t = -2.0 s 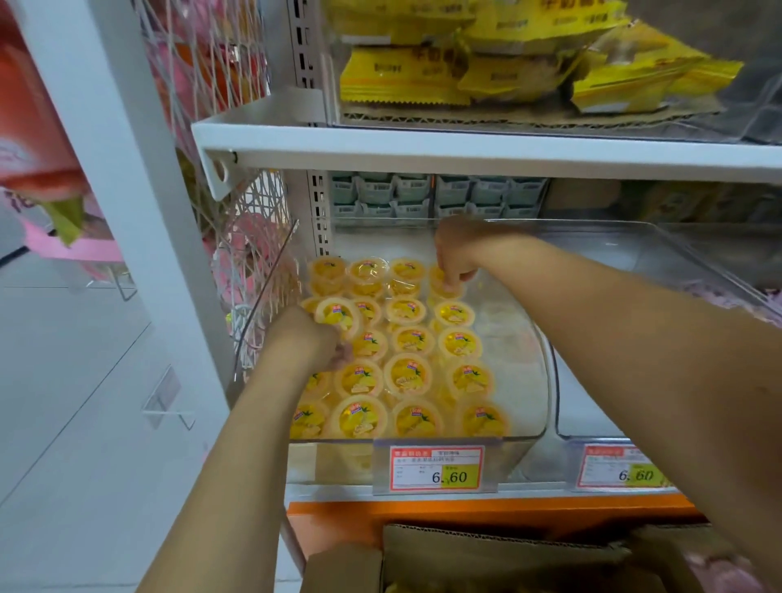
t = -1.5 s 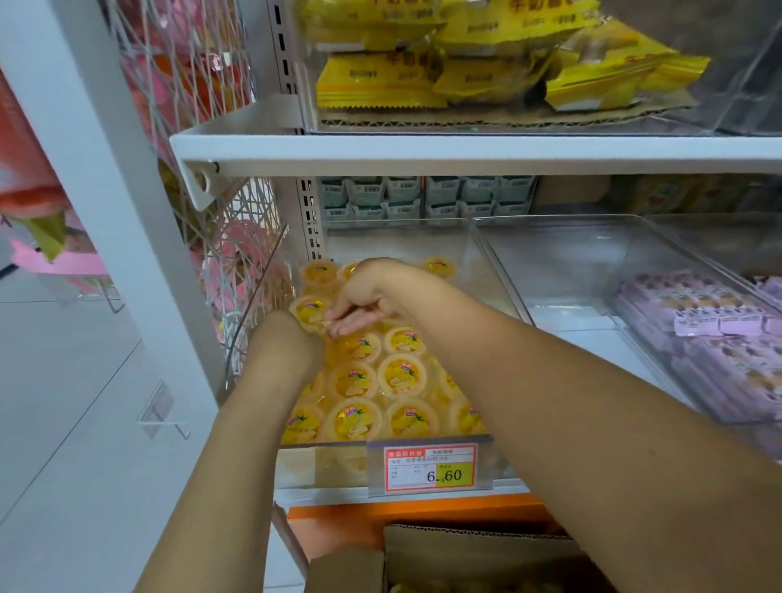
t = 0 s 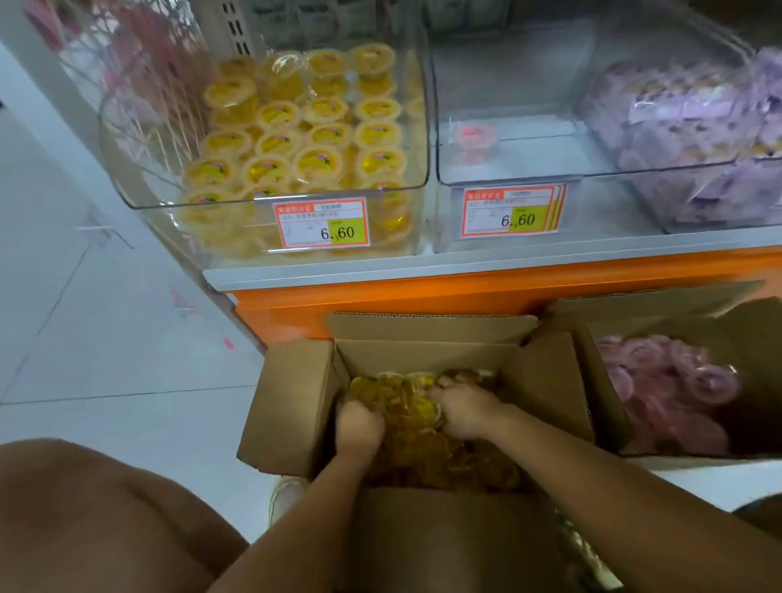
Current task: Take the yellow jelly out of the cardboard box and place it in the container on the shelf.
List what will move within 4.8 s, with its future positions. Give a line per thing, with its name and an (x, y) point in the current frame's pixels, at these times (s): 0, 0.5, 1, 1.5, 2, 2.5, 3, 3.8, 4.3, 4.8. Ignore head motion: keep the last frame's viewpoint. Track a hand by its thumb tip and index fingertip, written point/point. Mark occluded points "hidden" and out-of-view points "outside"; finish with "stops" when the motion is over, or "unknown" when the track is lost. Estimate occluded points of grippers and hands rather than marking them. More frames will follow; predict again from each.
yellow jelly cup: hidden (386, 428) (407, 387) (340, 188) (269, 83) (275, 102) (275, 96) stops
yellow jelly cup: hidden hidden (437, 366) (480, 145) (352, 22) (324, 92) (326, 84) stops
left hand: (373, 400)/(364, 400) (384, 422)/(368, 420) (395, 375)/(393, 376) (314, 181)/(309, 182) (232, 80)/(245, 83) (248, 97)/(254, 103) (245, 102)/(256, 100) (397, 390)/(399, 372) (402, 406)/(398, 406) (395, 392)/(395, 394)
right hand: (426, 423)/(418, 387) (423, 401)/(414, 394) (444, 355)/(425, 359) (499, 173)/(440, 125) (374, 23)/(360, 31) (339, 76)/(326, 67) (342, 56)/(340, 59) (459, 415)/(435, 374) (457, 404)/(449, 366) (462, 401)/(457, 388)

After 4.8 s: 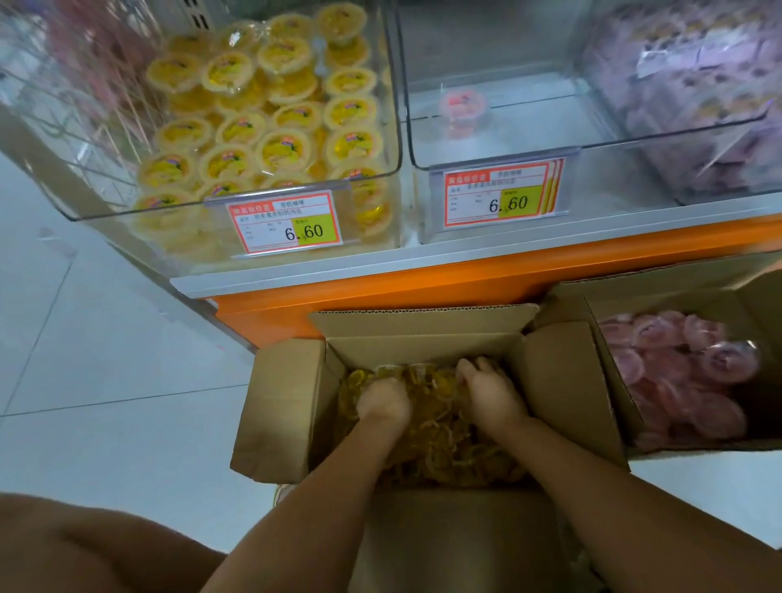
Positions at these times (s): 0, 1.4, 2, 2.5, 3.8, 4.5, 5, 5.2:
yellow jelly cup: hidden (219, 100) (220, 106) (206, 99) (155, 111) stops
yellow jelly cup: hidden (305, 8) (338, 37) (331, 50) (340, 56) stops
left hand: (393, 385)/(394, 385) (224, 114)/(217, 93) (232, 131)/(221, 92) (217, 128)/(213, 98) (152, 179)/(168, 206) (397, 401)/(394, 379) (399, 391)/(396, 400) (395, 399)/(396, 408)
right hand: (463, 391)/(457, 377) outside outside (327, 9)/(330, 21) (183, 115)/(198, 122) (443, 410)/(445, 386) (469, 406)/(462, 384) (464, 437)/(453, 390)

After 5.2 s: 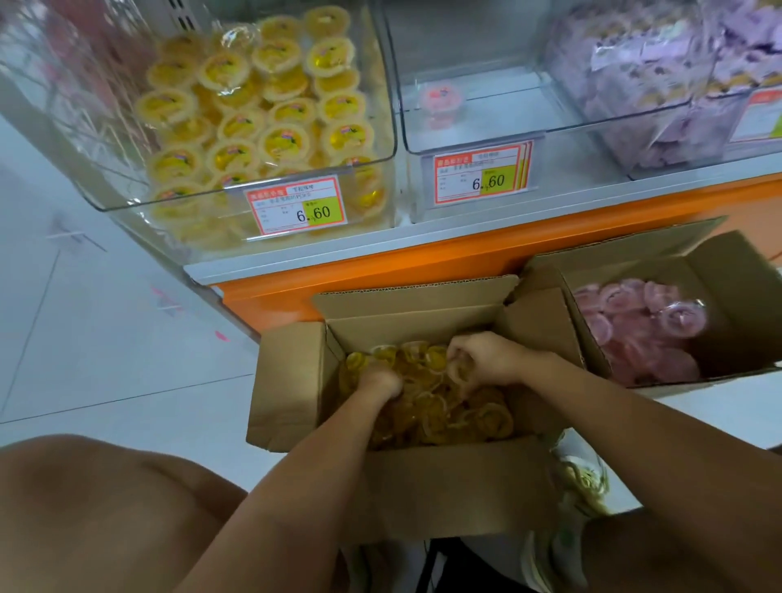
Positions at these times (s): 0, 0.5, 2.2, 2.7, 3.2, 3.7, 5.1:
yellow jelly cup: hidden (394, 327) (223, 105) stops
yellow jelly cup: (461, 367) (482, 325) (281, 94) (276, 89) stops
left hand: (392, 375)/(393, 384) (377, 330)/(391, 317) (183, 110)/(198, 122) (367, 309)/(343, 322) (417, 419)/(404, 413) (413, 417)/(406, 406) (197, 11)/(301, 76)
right hand: (458, 400)/(446, 361) (482, 369)/(453, 305) (305, 92)/(311, 79) (415, 330)/(427, 314) (444, 390)/(439, 365) (448, 379)/(451, 373) (335, 142)/(327, 70)

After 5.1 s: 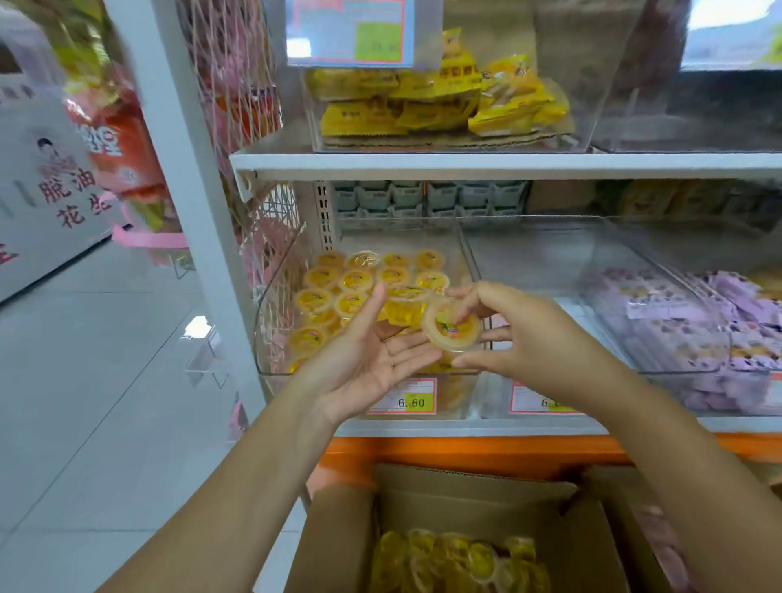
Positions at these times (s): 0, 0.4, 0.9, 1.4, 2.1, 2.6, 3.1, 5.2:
yellow jelly cup: (404, 306) (375, 280) (372, 267) (328, 334) (314, 325) stops
yellow jelly cup: (451, 324) (429, 288) (429, 300) (422, 294) (436, 305) stops
left hand: (388, 287)/(428, 314) (356, 261)/(409, 284) (351, 250)/(401, 274) (330, 345)/(326, 338) (327, 332)/(300, 311) (321, 331)/(300, 324) (465, 536)/(442, 531) (345, 340)/(342, 330)
right hand: (449, 365)/(454, 324) (399, 312)/(424, 274) (411, 324)/(420, 291) (407, 315)/(438, 303) (440, 325)/(417, 293) (418, 308)/(451, 287) outside/(507, 589) (409, 315)/(411, 303)

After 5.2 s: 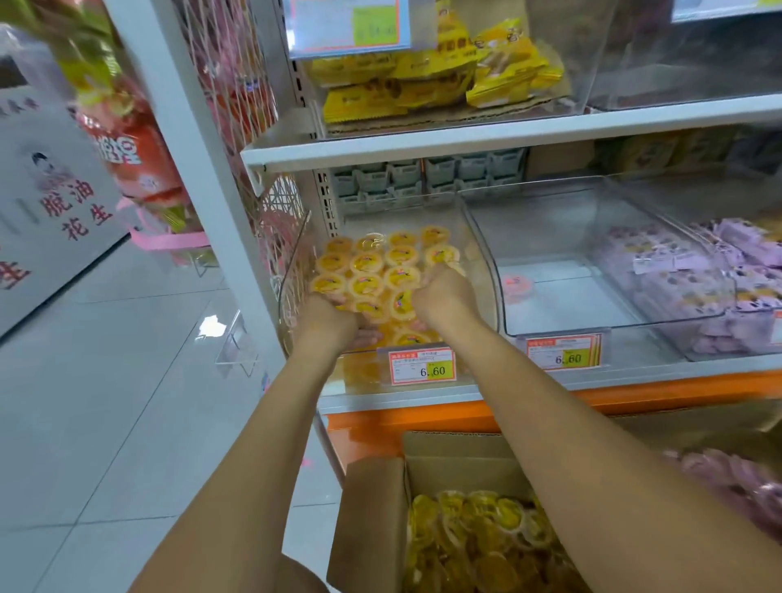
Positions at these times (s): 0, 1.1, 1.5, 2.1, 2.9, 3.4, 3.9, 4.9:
yellow jelly cup: hidden hidden hidden hidden (469, 410) (363, 304) (360, 294) (333, 319)
yellow jelly cup: hidden hidden hidden (493, 509) (554, 410) (452, 278) (454, 306) hidden
left hand: (364, 319)/(360, 310) (458, 421)/(434, 438) (449, 527)/(446, 515) (444, 527)/(443, 534) (454, 407)/(449, 404) (346, 308)/(342, 309) (345, 297)/(340, 295) (283, 296)/(294, 299)
right hand: (422, 290)/(423, 279) (485, 444)/(509, 442) (505, 553)/(495, 534) (503, 500)/(488, 494) (565, 405)/(533, 396) (443, 279)/(432, 272) (457, 282)/(459, 289) (349, 315)/(350, 318)

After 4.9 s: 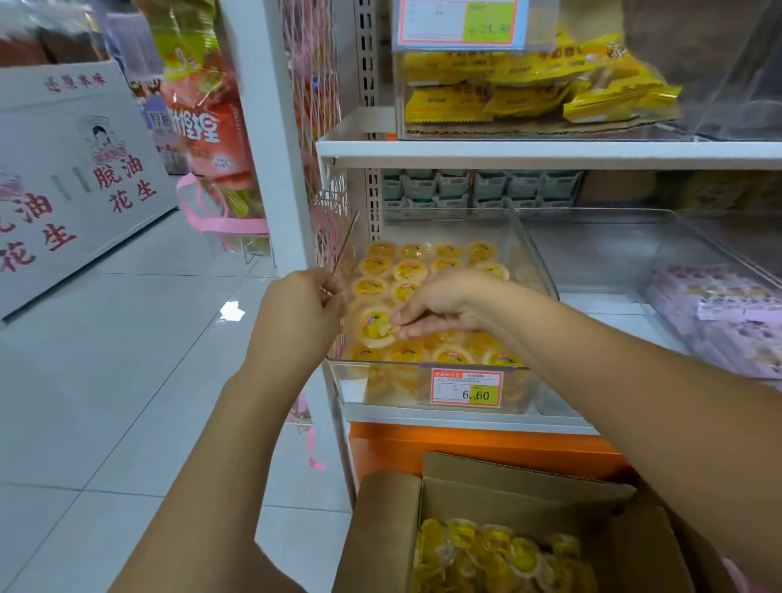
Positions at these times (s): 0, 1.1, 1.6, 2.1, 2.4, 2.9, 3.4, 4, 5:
yellow jelly cup: (376, 325) (372, 343) (372, 343) (372, 343) (372, 343) (372, 343) hidden hidden hidden
yellow jelly cup: hidden hidden hidden hidden hidden (503, 541) (422, 318) (419, 335) (408, 344)
yellow jelly cup: hidden hidden hidden hidden (567, 569) (620, 561) (554, 335) (467, 338) (458, 346)
left hand: (331, 295)/(341, 299) (372, 337)/(368, 338) (491, 557)/(479, 541) (471, 574)/(454, 578) (488, 578)/(466, 564) (500, 549)/(509, 535) (424, 312)/(416, 327) (401, 331)/(405, 344) (400, 328)/(391, 327)
right hand: (394, 323)/(394, 327) (399, 334)/(415, 342) (542, 587)/(556, 573) outside/(568, 586) (582, 577)/(578, 585) (621, 551)/(585, 534) (562, 327)/(544, 327) (469, 332)/(463, 317) (473, 337)/(478, 338)

